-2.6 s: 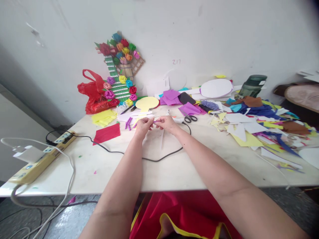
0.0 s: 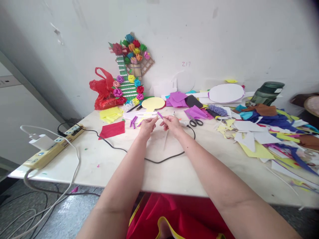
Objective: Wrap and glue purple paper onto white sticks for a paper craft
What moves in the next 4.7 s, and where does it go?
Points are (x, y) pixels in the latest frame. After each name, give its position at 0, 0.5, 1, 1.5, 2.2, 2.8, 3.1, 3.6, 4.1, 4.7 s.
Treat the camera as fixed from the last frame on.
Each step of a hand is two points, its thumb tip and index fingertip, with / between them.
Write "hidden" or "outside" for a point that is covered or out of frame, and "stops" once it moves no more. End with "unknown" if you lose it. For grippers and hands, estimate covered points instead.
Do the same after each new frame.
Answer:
purple paper-wrapped stick: (160, 116) (139, 120) (140, 122) stops
left hand: (158, 117)/(156, 123) (141, 118)/(138, 121) (148, 113)/(148, 120) (160, 116)/(160, 125) (164, 124)/(163, 126) (164, 121)/(162, 124) (160, 118)/(158, 124) (164, 122)/(161, 124) (167, 123)/(164, 124) (165, 123)/(161, 127)
right hand: (162, 118)/(161, 119) (162, 120)/(162, 123) (161, 120)/(162, 123) (161, 119)/(164, 121) (161, 122)/(164, 123) (163, 116)/(163, 120) (166, 115)/(167, 121) (163, 117)/(166, 121) (166, 115)/(166, 120) (169, 118)/(168, 117)

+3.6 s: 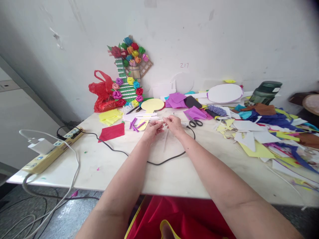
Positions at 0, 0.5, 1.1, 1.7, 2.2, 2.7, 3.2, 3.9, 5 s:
black scissors: (195, 123) (195, 123) (195, 123) (195, 123) (195, 122) (193, 123) (194, 120) hidden (207, 120)
purple crepe paper sheet: (194, 114) (194, 114) (194, 114) (194, 114) (194, 114) (194, 114) (194, 114) (195, 113) (174, 101)
left hand: (163, 123)/(160, 125) (166, 124)/(164, 125) (165, 125)/(161, 129) (159, 122)/(159, 125) (162, 124)/(163, 117) (165, 124)/(163, 129) (165, 125)/(163, 129) (165, 124)/(162, 123) (163, 99)/(167, 107)
right hand: (163, 118)/(165, 122) (166, 116)/(166, 122) (169, 119)/(168, 118) (189, 112)/(187, 110) (201, 118)/(199, 113) (194, 122)/(192, 116) (194, 118)/(192, 112) (204, 119)/(203, 117) (174, 104)/(170, 98)

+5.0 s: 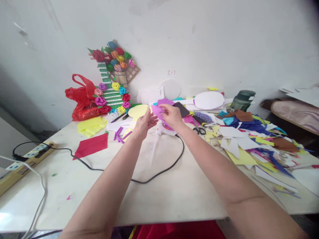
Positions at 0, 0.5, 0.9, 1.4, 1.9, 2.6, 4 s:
purple crepe paper sheet: (160, 113) (149, 121) (155, 102) (148, 109) (156, 111) (161, 113) (153, 127)
bunch of white sticks: (130, 124) (130, 124) (130, 124) (130, 124) (140, 125) (126, 106) (124, 129)
left hand: (149, 108)/(155, 116) (145, 115)/(146, 115) (136, 126)/(129, 123) (138, 129)/(134, 120) (141, 128)/(139, 124) (131, 111)/(132, 111) (127, 139)/(124, 138)
right hand: (162, 113)/(158, 107) (149, 118)/(147, 114) (166, 97)/(172, 97) (158, 92)/(158, 92) (166, 96)/(166, 98) (167, 96)/(167, 97) (159, 101)/(159, 101)

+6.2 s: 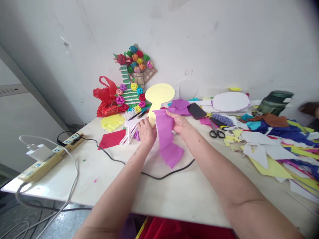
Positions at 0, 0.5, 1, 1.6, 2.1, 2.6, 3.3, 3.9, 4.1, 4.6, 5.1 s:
purple crepe paper sheet: (166, 135) (167, 130) (155, 140) (150, 126) (153, 133) (152, 134) (154, 134) (155, 133) (150, 132) stops
yellow paddle-shaped cutout: (159, 96) (146, 102) (131, 109) (137, 111) (139, 112) (139, 113) (143, 109) (144, 106) (139, 105) stops
right hand: (165, 111)/(165, 111) (167, 110)/(169, 110) (147, 129)/(147, 126) (144, 114)/(146, 112) (153, 118)/(156, 119) (153, 114)/(156, 119) (160, 113)/(160, 116) (164, 108)/(166, 108) (159, 113)/(161, 121) (157, 120)/(162, 122) (159, 122)/(162, 124)

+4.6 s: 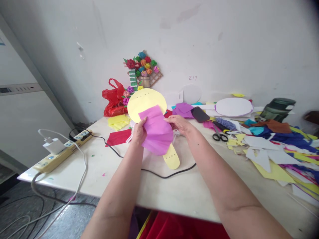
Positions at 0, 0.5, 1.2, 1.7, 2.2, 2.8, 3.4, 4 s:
purple crepe paper sheet: (157, 131) (157, 132) (163, 134) (163, 134) (163, 133) (163, 135) (162, 135) (157, 127)
yellow paddle-shaped cutout: (147, 106) (148, 106) (157, 109) (158, 109) (162, 108) (166, 107) (166, 108) (182, 109)
left hand: (147, 118)/(145, 114) (148, 118)/(147, 114) (156, 120)/(156, 118) (156, 120)/(157, 119) (155, 117)/(161, 120) (163, 125)/(165, 127) (163, 127)/(163, 128) (144, 118)/(146, 118)
right hand: (164, 120)/(169, 123) (165, 123)/(168, 124) (166, 116)/(169, 117) (167, 118)/(169, 115) (170, 116)/(172, 116) (171, 116)/(175, 115) (172, 115)/(174, 116) (191, 111)/(192, 114)

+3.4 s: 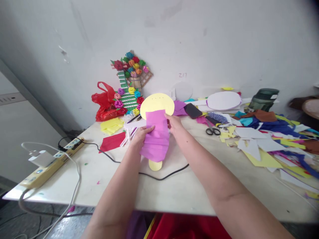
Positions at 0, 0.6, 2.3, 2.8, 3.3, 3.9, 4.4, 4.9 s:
purple crepe paper sheet: (156, 135) (150, 128) (161, 141) hidden hidden (163, 133) (160, 133) (160, 135)
yellow paddle-shaped cutout: (157, 108) (173, 108) (182, 105) (182, 103) (178, 111) stops
left hand: (155, 127)/(156, 129) (136, 120)/(138, 120) (154, 132)/(156, 131) unknown
right hand: (164, 114)/(166, 115) (182, 109)/(184, 111) (182, 109)/(182, 109) (180, 105)/(178, 106) (161, 109)/(159, 114) (166, 120)/(166, 117) (172, 123)/(167, 116) (170, 128)/(163, 120)

